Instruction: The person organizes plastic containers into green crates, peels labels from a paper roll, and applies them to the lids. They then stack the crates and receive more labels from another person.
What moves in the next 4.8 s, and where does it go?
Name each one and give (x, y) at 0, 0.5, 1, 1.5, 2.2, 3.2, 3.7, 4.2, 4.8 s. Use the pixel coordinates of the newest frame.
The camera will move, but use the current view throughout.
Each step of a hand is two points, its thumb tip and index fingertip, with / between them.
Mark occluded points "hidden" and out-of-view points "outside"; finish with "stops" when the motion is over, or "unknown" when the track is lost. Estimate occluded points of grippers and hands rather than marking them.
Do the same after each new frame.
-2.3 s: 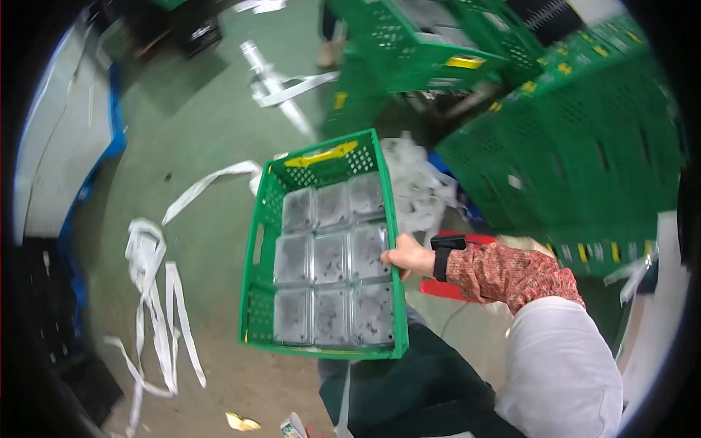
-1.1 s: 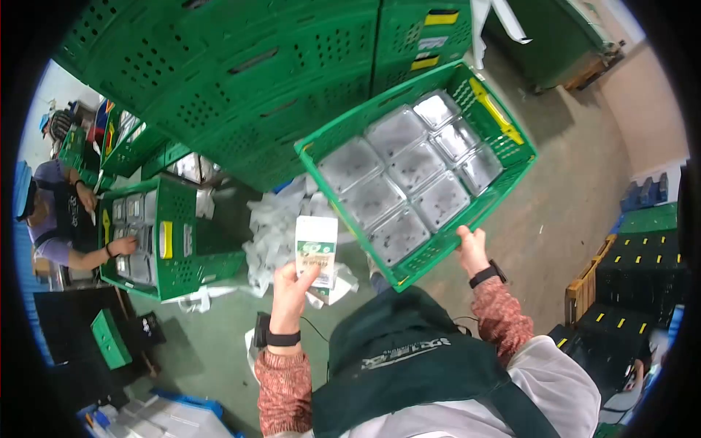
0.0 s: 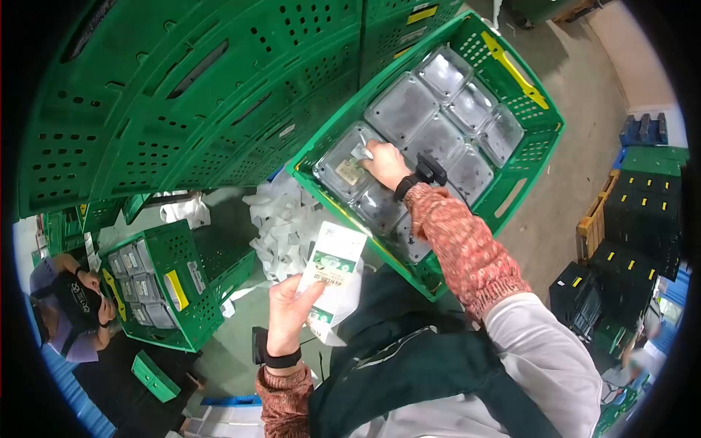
short label backing strip: (332, 283) (356, 269) (341, 268) (376, 271) (356, 266) (350, 268) hidden hidden hidden
green and white label: (334, 258) (358, 265) (385, 193) (388, 198) (388, 198) (388, 198) (388, 198) (388, 198) hidden
green and white label: hidden hidden (348, 246) (378, 262) (420, 223) (421, 226) (421, 226) (421, 226) hidden
green and white label: hidden hidden hidden hidden (359, 243) (469, 178) (458, 192) hidden hidden
left hand: (321, 286)/(324, 280) (351, 257)/(350, 255) (339, 272)/(342, 267) (373, 270)/(373, 261) (344, 267)/(350, 270) (343, 281)/(335, 282) (187, 293)/(180, 284) (121, 321)/(121, 313) (127, 322)/(129, 314)
right hand: (359, 161)/(370, 145) (369, 252)/(372, 244) (395, 190)/(400, 179) (390, 260)/(388, 247) (424, 221)/(436, 213) (476, 177)/(485, 169) (463, 166)/(463, 151) (371, 257)/(364, 226) (323, 278)/(315, 243)

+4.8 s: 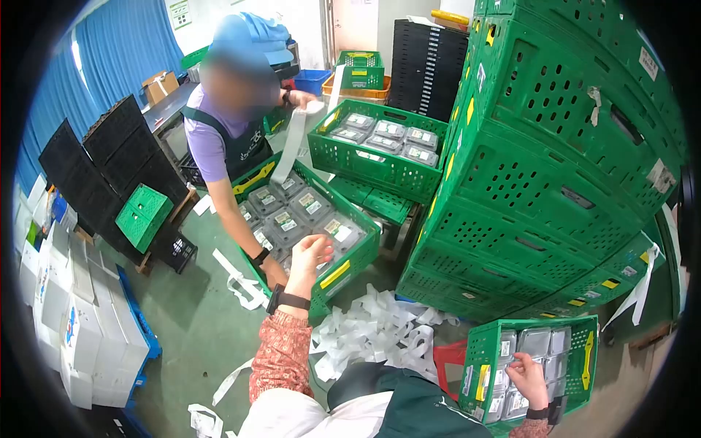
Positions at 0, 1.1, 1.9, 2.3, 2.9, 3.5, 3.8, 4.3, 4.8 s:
long strip of printed labels: hidden (118, 178) (118, 178) (118, 178) (214, 126) (334, 305) (362, 308) (432, 319) (467, 327)
left hand: (322, 238)/(325, 237) (297, 229)/(298, 229) (282, 222)/(286, 223) (266, 218)/(269, 219) (221, 133)/(202, 124) (315, 318)/(322, 304) (351, 302)/(352, 303) (420, 281)/(402, 302) (465, 277)/(440, 312)
right hand: (508, 373)/(517, 357) (484, 373)/(493, 358) (477, 369)/(484, 354) (471, 364)/(479, 348) (440, 333)/(444, 316) (358, 319)/(351, 294) (394, 315)/(395, 308) (473, 302)/(459, 323) (512, 314)/(490, 336)

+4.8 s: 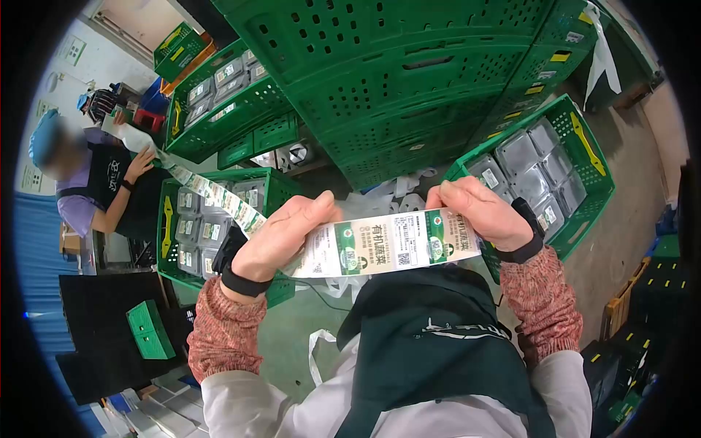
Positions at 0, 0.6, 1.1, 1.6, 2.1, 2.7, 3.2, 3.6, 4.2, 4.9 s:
long strip of printed labels: (383, 243) (386, 239) (471, 208) (511, 192) (541, 235) (516, 258) (515, 274) (523, 258) (517, 232) (523, 231)
green and white label: hidden hidden hidden hidden (513, 232) (482, 261) (516, 239) (540, 212) (529, 185) (531, 187)
green and white label: hidden hidden hidden hidden hidden hidden hidden (521, 263) (522, 225) (540, 149)
left hand: (326, 191)/(339, 245) (330, 204)/(326, 243) (250, 182)/(260, 187) (473, 209)/(477, 184) (523, 229)/(528, 227) (521, 244)/(524, 244) (522, 258)/(535, 241) (532, 246)/(535, 228) (527, 212)/(527, 208) (539, 228)/(540, 218)
right hand: (439, 185)/(433, 226) (456, 183)/(452, 214) (511, 193)/(509, 210) (529, 204)/(523, 212) (545, 232)/(576, 202) (531, 251)/(535, 243) (557, 246)/(562, 239) (577, 205)/(573, 210) (539, 184)/(550, 168) (546, 148)/(551, 145)

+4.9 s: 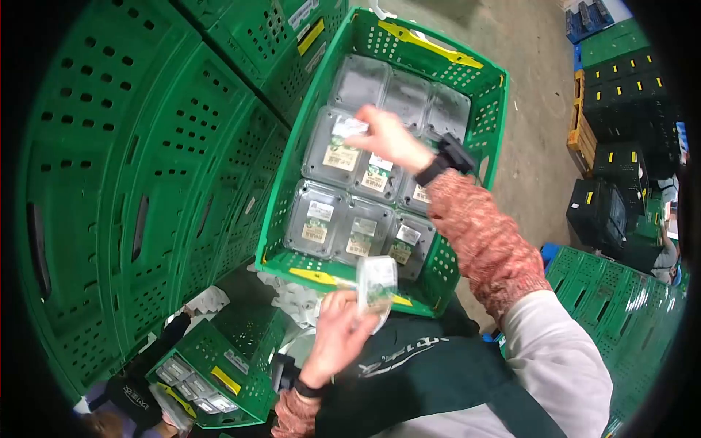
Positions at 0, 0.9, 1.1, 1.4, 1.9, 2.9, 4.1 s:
long strip of printed labels: (376, 287) (338, 295) (334, 309) (304, 335) (301, 337) (327, 251) (325, 237)
green and white label: (378, 281) (354, 294) (344, 310) (312, 324) (309, 314) (455, 106) (455, 106)
green and white label: hidden hidden hidden hidden hidden (328, 250) (412, 87)
left hand: (372, 317)/(370, 300) (328, 276)/(334, 283) (321, 286)/(323, 289) (310, 301)/(312, 296) (307, 305)/(303, 306) (324, 269)/(329, 261) (325, 251)/(328, 244)
right hand: (349, 140)/(358, 122) (355, 267)/(362, 254) (331, 289)/(336, 276) (317, 309)/(330, 300) (318, 321)/(334, 318) (417, 120)/(438, 94) (359, 157)/(367, 117)

